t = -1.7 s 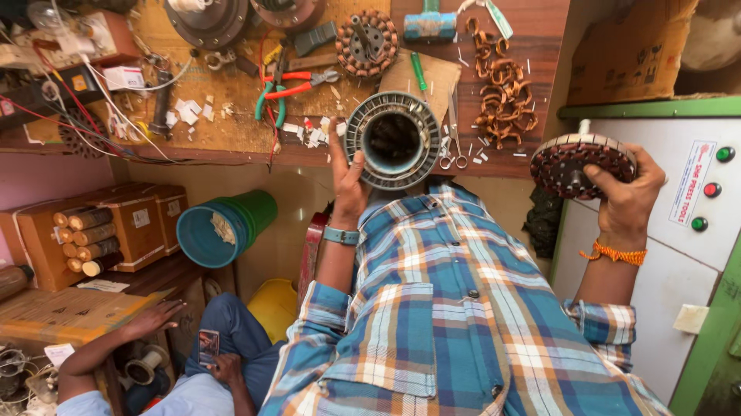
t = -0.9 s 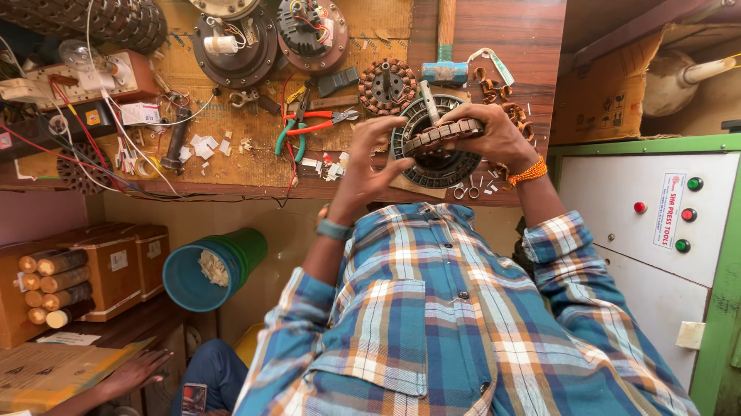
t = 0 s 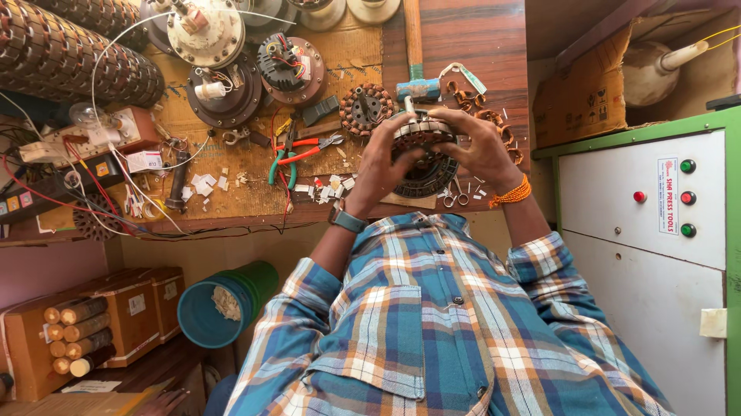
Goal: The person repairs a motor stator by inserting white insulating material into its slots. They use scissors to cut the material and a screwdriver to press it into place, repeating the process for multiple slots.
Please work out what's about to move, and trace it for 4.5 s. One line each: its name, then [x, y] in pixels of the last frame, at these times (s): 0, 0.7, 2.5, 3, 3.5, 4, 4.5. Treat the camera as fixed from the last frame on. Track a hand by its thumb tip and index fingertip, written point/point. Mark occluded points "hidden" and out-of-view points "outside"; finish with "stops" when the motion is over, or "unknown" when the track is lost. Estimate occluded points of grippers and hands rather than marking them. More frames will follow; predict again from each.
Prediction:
copper-wound stator with shaft: [421, 136] [419, 141] [416, 151] stops
left hand: [421, 155]/[409, 113] [426, 146]/[424, 115] unknown
right hand: [433, 150]/[432, 113] [435, 160]/[428, 138] unknown

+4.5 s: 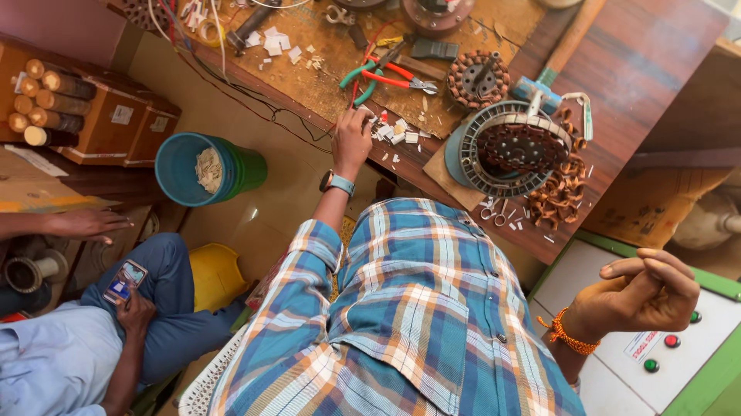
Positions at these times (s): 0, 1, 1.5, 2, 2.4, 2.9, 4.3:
small white insulation piece: hidden hidden hidden [422, 116] [420, 104] [415, 94] hidden
left hand: [376, 113]/[375, 103] [394, 119]/[390, 106] [416, 133]/[431, 119] [433, 107]/[434, 92] [437, 95]/[422, 99] [443, 85]/[440, 83] [447, 87]/[459, 87]
right hand: [666, 263]/[653, 264] [496, 230]/[488, 223] [674, 164]/[672, 154] outside [687, 109]/[655, 104] outside/[740, 148] [647, 226]/[628, 218]

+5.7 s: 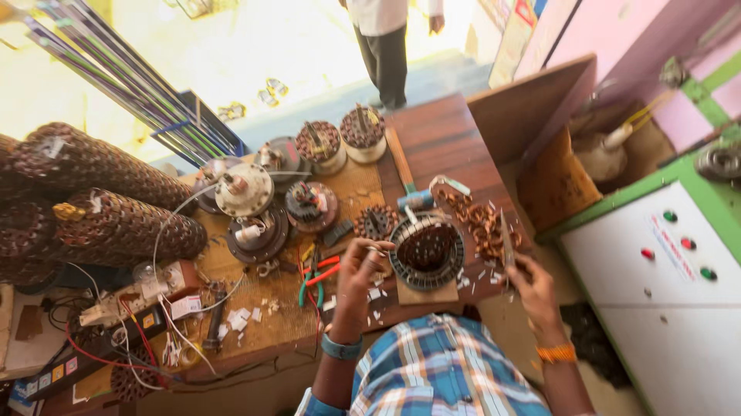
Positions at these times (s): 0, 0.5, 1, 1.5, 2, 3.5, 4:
steel scissors: [507, 248] [421, 251] [424, 250] [462, 247] [465, 212] [512, 184] [494, 205]
small white insulation piece: [377, 251] [394, 234] [411, 217] [428, 200] [427, 195] [442, 218] [450, 235]
left hand: [376, 250]/[379, 249] [411, 218]/[414, 211] [395, 209]/[396, 200] [430, 204]/[426, 189] [421, 191]/[421, 187] [443, 221]/[427, 183] [454, 235]/[450, 225]
right hand: [503, 262]/[500, 252] [441, 273]/[454, 263] [463, 276]/[459, 250] [476, 275]/[463, 257] [474, 260]/[453, 249] [469, 225]/[468, 199] [456, 237]/[459, 228]

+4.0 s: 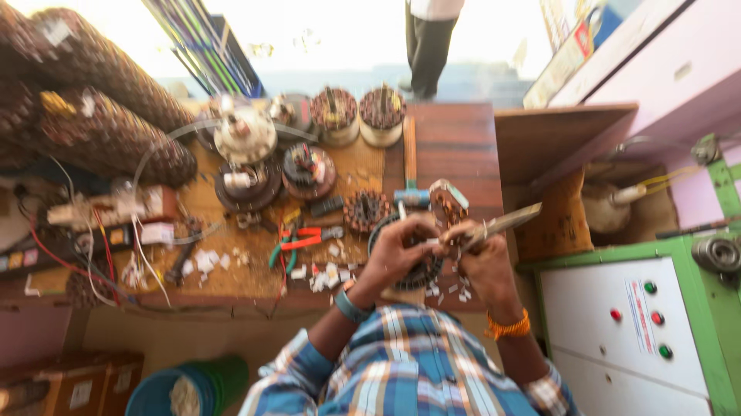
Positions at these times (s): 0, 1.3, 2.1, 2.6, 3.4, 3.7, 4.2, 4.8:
steel scissors: [486, 228] [435, 250] [432, 243] [467, 217] [435, 248] [436, 250] [469, 262] [452, 292]
small white insulation piece: [434, 244] [424, 215] [416, 210] [416, 190] [426, 213] [426, 212] [414, 204] [433, 290]
left hand: [439, 245]/[438, 233] [420, 208]/[421, 205] [413, 203]/[414, 203] [406, 193]/[410, 189] [418, 209]/[422, 205] [417, 209]/[421, 208] [409, 211]/[410, 192] [427, 288]/[428, 285]
right hand: [440, 247]/[446, 240] [437, 301]/[416, 275] [437, 297]/[422, 276] [454, 269]/[439, 250] [427, 303]/[423, 279] [430, 307]/[426, 282] [455, 289]/[458, 275] [456, 288]/[452, 271]

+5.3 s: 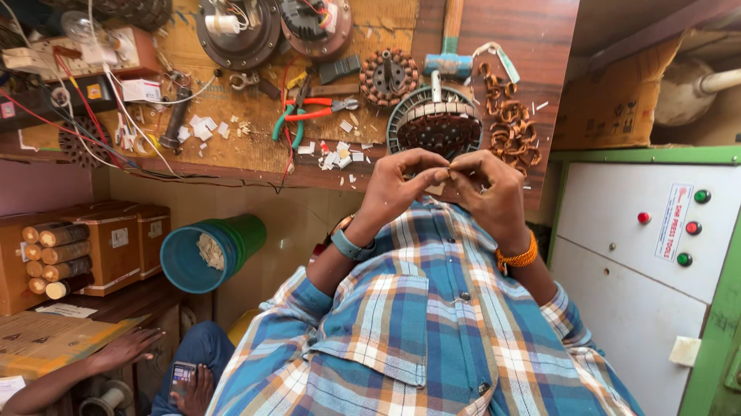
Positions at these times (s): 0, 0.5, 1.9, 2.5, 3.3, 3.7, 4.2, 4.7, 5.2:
small white insulation piece: [448, 172] [453, 167] [486, 131] [469, 151] [463, 146] [464, 147] [455, 178] [468, 157] [457, 136]
left hand: [442, 172]/[444, 166] [451, 166]/[451, 166] [477, 141]/[474, 131] [466, 151]/[466, 147] [458, 147]/[456, 145] [455, 152]/[455, 144] [445, 192]/[449, 174] [450, 173]/[457, 141] [447, 126]/[454, 92]
right hand: [450, 172]/[455, 165] [454, 170]/[463, 165] [485, 130]/[489, 113] [468, 159]/[473, 148] [471, 147]/[471, 132] [466, 151]/[469, 139] [467, 175]/[466, 174] [477, 158]/[478, 159] [458, 136]/[463, 135]

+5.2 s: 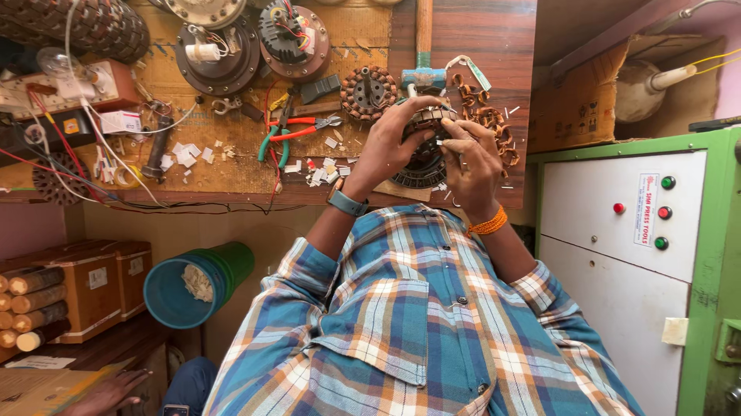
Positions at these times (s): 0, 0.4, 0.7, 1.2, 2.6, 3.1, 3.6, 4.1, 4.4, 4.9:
copper-wound stator with shaft: [426, 124] [425, 121] [424, 121] [425, 119] [417, 118] [415, 118] [405, 139] [414, 155] [422, 154] [427, 151]
small white insulation piece: [440, 142] [442, 140] [453, 135] [446, 126] [438, 129] [437, 128] [448, 153] [446, 174] [441, 177] hidden
left hand: [429, 134]/[433, 101] [437, 135]/[440, 108] [441, 133]/[444, 104] [439, 135]/[445, 105] [436, 137]/[440, 116] [436, 136]/[444, 117] [445, 166]/[447, 133] [447, 178]/[434, 149] [445, 179]/[432, 151] [442, 181]/[428, 156]
right hand: [441, 142]/[445, 141] [442, 139]/[452, 140] [457, 132]/[462, 131] [453, 128]/[452, 123] [445, 134]/[444, 124] [450, 134]/[440, 125] [444, 155]/[449, 125] [444, 180]/[448, 148] [441, 179]/[445, 150] [435, 177]/[440, 154]

